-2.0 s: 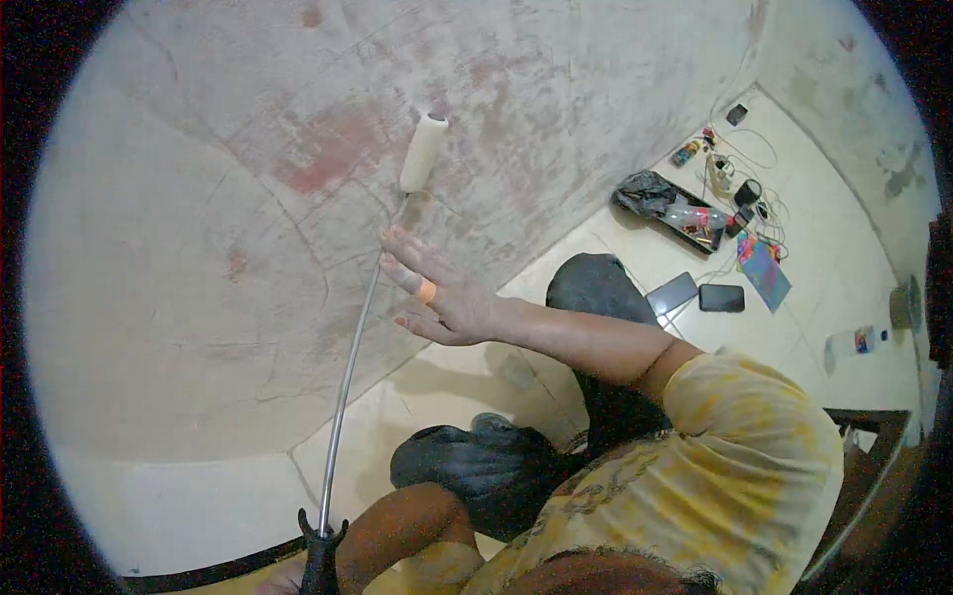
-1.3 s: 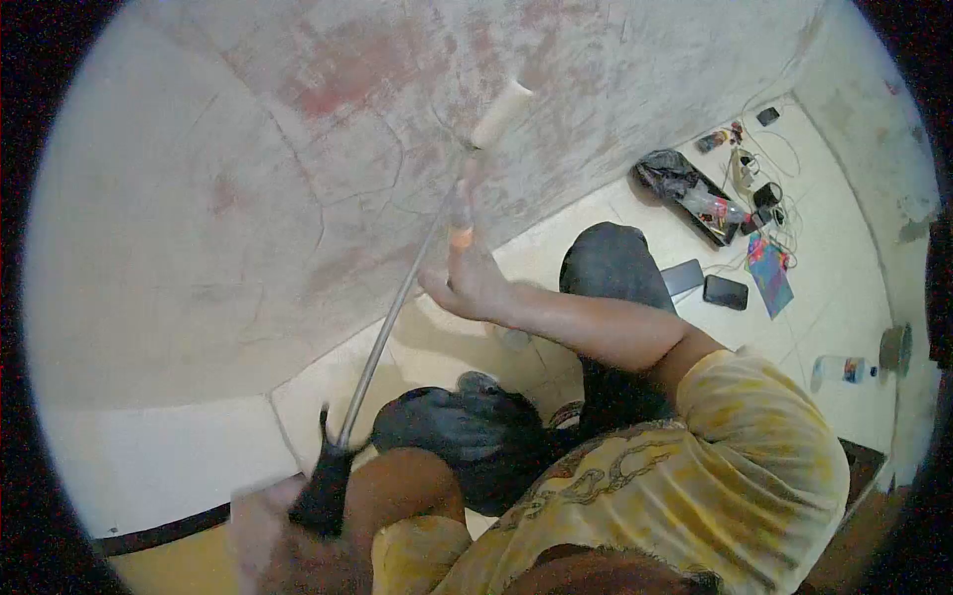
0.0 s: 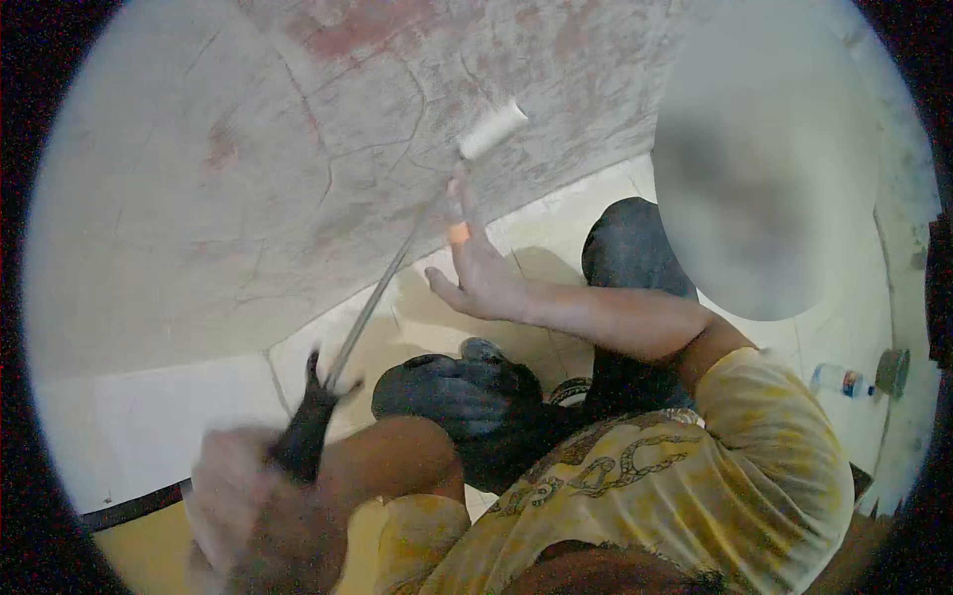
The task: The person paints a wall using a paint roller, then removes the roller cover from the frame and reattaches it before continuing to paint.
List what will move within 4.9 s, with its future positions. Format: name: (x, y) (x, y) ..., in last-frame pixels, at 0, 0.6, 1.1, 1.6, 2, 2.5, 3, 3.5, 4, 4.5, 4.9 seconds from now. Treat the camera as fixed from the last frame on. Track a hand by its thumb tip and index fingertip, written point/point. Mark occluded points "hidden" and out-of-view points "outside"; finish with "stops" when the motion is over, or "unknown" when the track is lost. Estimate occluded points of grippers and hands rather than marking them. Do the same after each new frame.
long-handled white paint roller: (390, 277) (389, 280) (376, 309) (381, 283) (381, 248) (360, 304) (349, 342) (352, 293) (354, 265) (347, 349) (332, 358)
left hand: (248, 515)/(271, 501) (247, 570)/(254, 518) outside/(273, 571) (272, 582)/(273, 543) (206, 413)/(229, 396) (259, 566)/(267, 529) outside/(271, 567) (205, 533)/(223, 500) (215, 495)/(220, 445) (260, 589)/(240, 546) (252, 535)/(226, 476)
right hand: (430, 272)/(454, 186) (427, 287)/(446, 199) (419, 309)/(413, 221) (424, 306)/(423, 217) (423, 290)/(437, 210) (421, 320)/(404, 235) unknown

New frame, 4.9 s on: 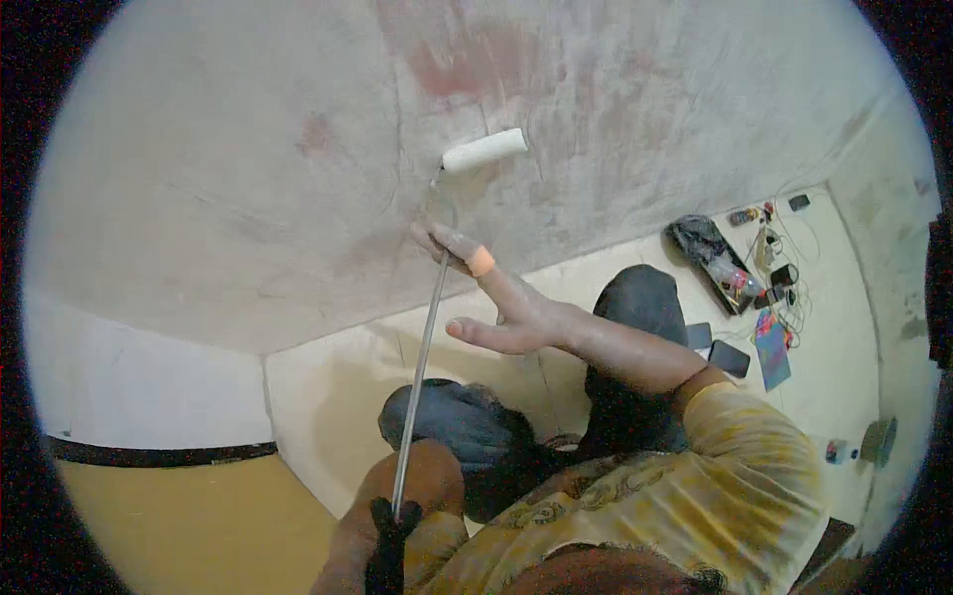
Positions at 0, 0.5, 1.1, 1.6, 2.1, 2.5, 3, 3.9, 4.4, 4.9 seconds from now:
long-handled white paint roller: (427, 339) (319, 362) (71, 327) hidden (307, 107) hidden outside hidden hidden (198, 286)
left hand: (328, 481)/(313, 419) (343, 533)/(293, 460) outside/(267, 519) (232, 473)/(168, 345) (366, 399)/(339, 358) (225, 109)/(242, 29) (247, 307)/(233, 257) outside outside (252, 510)/(226, 475)
right hand: (452, 330)/(442, 231) (339, 312)/(294, 231) unknown

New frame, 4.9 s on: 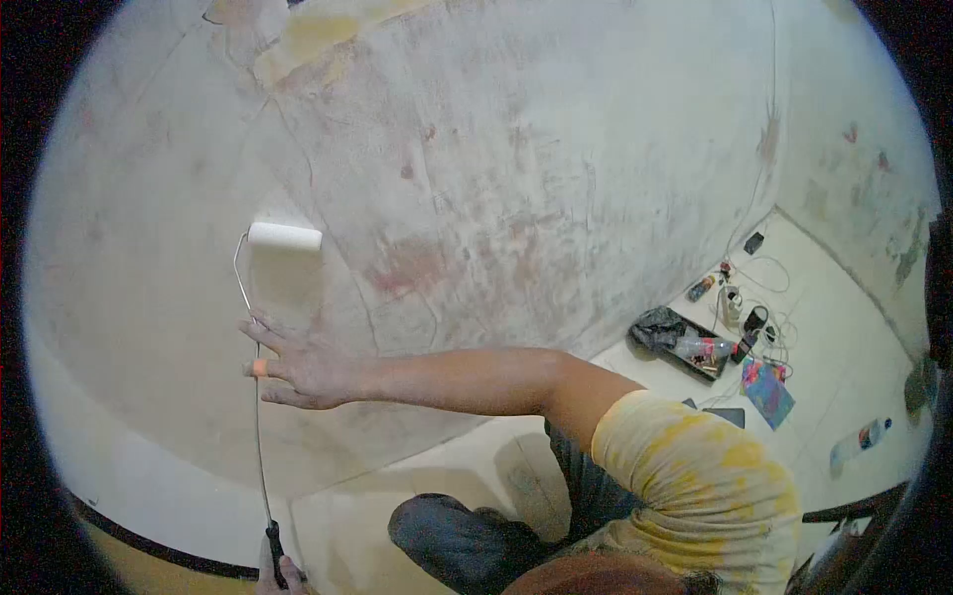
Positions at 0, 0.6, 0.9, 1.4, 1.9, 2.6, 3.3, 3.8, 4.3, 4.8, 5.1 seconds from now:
long-handled white paint roller: (258, 409) (409, 241) (361, 317) (309, 493) (228, 481) (322, 516) (298, 507) (271, 507) (315, 515) (353, 515) (337, 518)
left hand: (279, 554)/(263, 531) (349, 388)/(339, 364) (329, 445)/(314, 413) (367, 564)/(370, 563) (285, 521)/(307, 526) (365, 541)/(383, 548) (340, 526)/(355, 533) (297, 517)/(310, 525) (353, 536)/(370, 544) (392, 540)/(410, 547) (375, 536)/(391, 544)
right hand: (270, 391)/(256, 365) (459, 163)/(452, 141) (410, 240)/(402, 219) (296, 470)/(285, 460) (407, 420)/(407, 414) (467, 424)/(472, 423) (464, 432)/(470, 429) (472, 433)/(476, 426) stops

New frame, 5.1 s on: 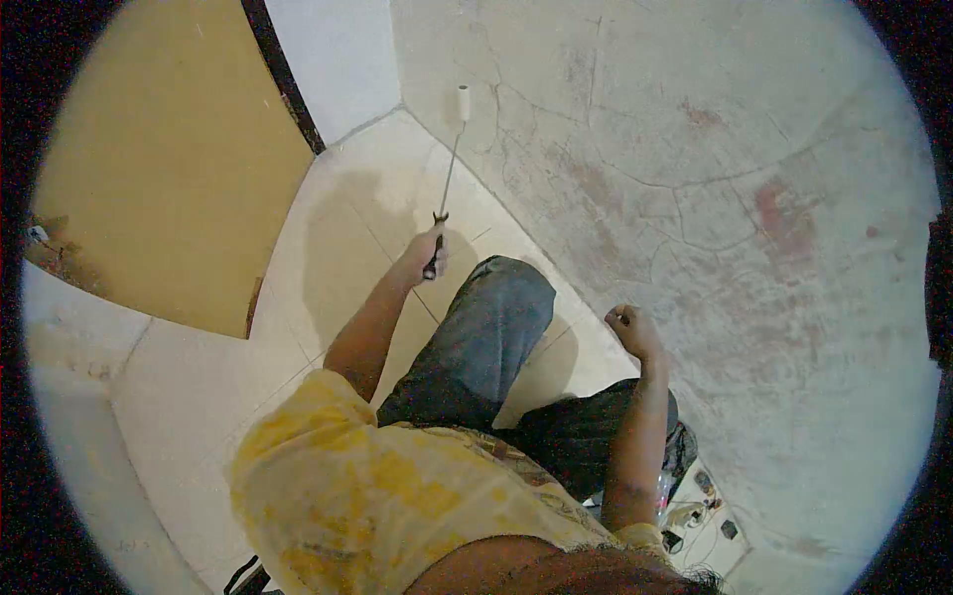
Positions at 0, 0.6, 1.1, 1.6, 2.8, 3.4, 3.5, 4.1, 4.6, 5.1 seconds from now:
long-handled white paint roller: (448, 178) (456, 160) (461, 205) (433, 148) (464, 66) outside outside (479, 44) (488, 193) (493, 220)
left hand: (443, 229)/(441, 250) (447, 227)/(445, 252) (453, 253)/(443, 266) (415, 234)/(423, 221) (453, 162)/(451, 189) (454, 86)/(451, 115) (466, 95)/(463, 125) (466, 146)/(461, 173) (451, 272)/(450, 278) (446, 291)/(443, 306)

